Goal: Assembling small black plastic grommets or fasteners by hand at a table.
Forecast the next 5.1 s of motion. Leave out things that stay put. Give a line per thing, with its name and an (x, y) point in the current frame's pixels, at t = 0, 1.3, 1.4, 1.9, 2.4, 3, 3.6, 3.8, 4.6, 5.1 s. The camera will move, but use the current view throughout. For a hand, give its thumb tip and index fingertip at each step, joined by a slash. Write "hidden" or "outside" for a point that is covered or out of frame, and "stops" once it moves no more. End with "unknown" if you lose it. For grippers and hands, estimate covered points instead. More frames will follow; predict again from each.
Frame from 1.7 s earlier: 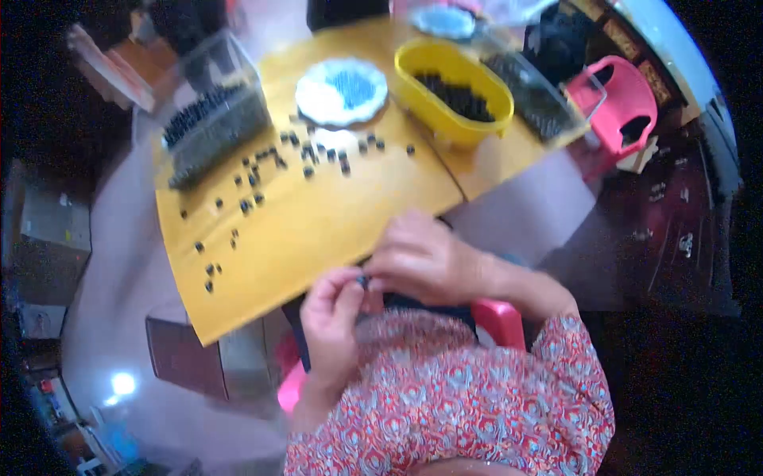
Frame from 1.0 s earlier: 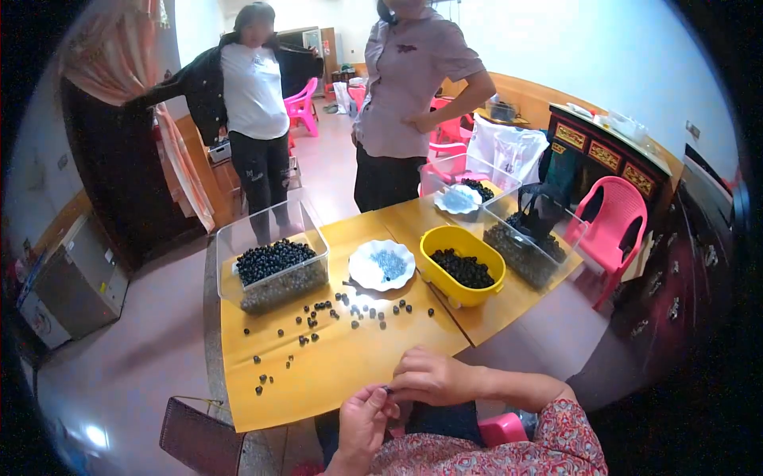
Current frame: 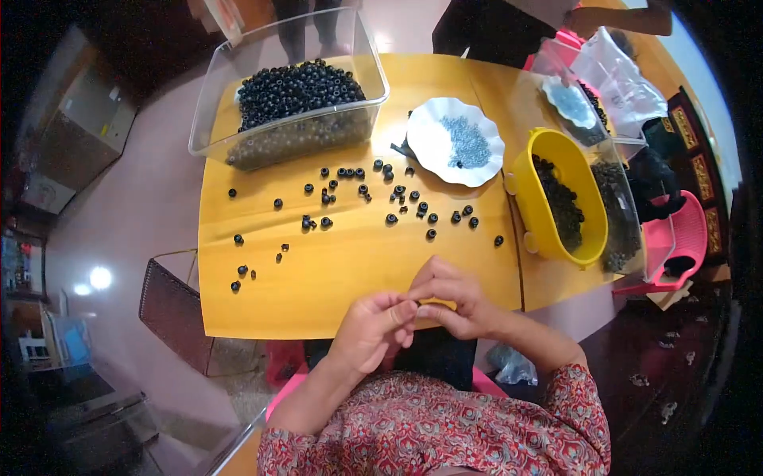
black plastic grommet assembly: (417, 305) (382, 410) (381, 408) (384, 398) (388, 398) (390, 411) (384, 400) (394, 397) (396, 390) (397, 386)
left hand: (410, 302)/(415, 308) (364, 407)/(376, 405) (362, 407)/(375, 404) (369, 402)/(380, 388) (390, 405)/(380, 383) (401, 417)/(390, 400) (373, 401)/(385, 394) (382, 398)/(389, 390) (391, 383)/(403, 393) (386, 378)/(398, 385)
right hand: (419, 314)/(411, 300) (391, 419)/(372, 397) (395, 423)/(372, 393) (397, 410)/(387, 390) (401, 401)/(401, 396) (398, 413)/(403, 405) (395, 418)/(401, 396) (395, 413)/(405, 391) (427, 407)/(421, 402) (411, 393)/(415, 378)

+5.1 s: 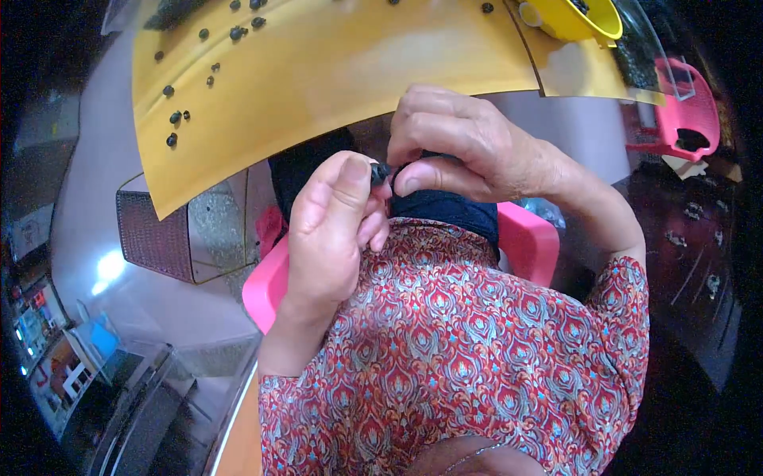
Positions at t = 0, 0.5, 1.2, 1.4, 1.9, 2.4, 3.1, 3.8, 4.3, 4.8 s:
black plastic grommet assembly: (378, 175) (371, 165) (361, 151) (358, 162) (364, 146) (350, 144) (357, 144) hidden hidden hidden
left hand: (354, 159)/(380, 175) (377, 164)/(397, 189) (348, 157)/(363, 156) (357, 165)/(351, 161) (368, 154)/(358, 144) (359, 144)/(356, 140) (313, 129)/(365, 152) (358, 135)/(375, 125) (340, 135)/(351, 142) (350, 153)/(353, 181)
right hand: (406, 187)/(406, 160) (430, 206)/(431, 182) (390, 155)/(365, 133) (396, 163)/(366, 135) (406, 155)/(385, 124) (395, 156)/(377, 125) (379, 142)/(364, 121) (399, 144)/(362, 110) (394, 160)/(358, 120) (395, 177)/(393, 148)

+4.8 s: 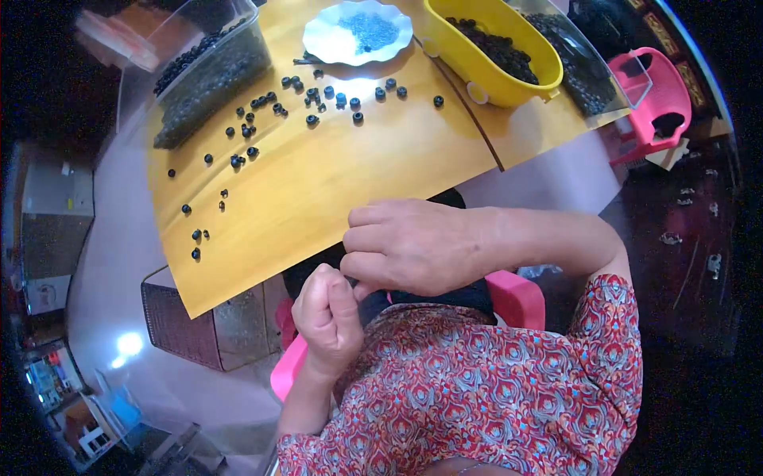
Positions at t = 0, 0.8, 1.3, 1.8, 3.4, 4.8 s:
black plastic grommet assembly: hidden (363, 279) (356, 275) (357, 273) (337, 286) (340, 284)
left hand: (337, 277)/(343, 295) (353, 277)/(356, 284) (334, 273)/(349, 283) (312, 271)/(349, 249) (304, 291)/(336, 263) (330, 297)/(340, 268)
right hand: (371, 291)/(367, 270) (382, 283)/(370, 268) (366, 287)/(355, 266) (371, 285)/(346, 261) (354, 292)/(339, 271) (355, 293)/(341, 270)

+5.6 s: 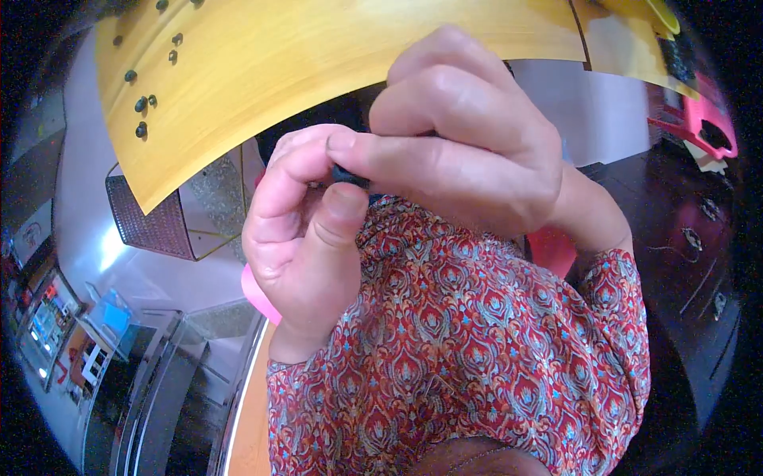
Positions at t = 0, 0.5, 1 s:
black plastic grommet assembly: (348, 176) (342, 104) (344, 110)
left hand: (355, 205)/(343, 133) (322, 115)/(347, 89) (312, 122)/(333, 114)
right hand: (394, 185)/(361, 147) (371, 115)/(345, 77) (362, 135)/(334, 98)

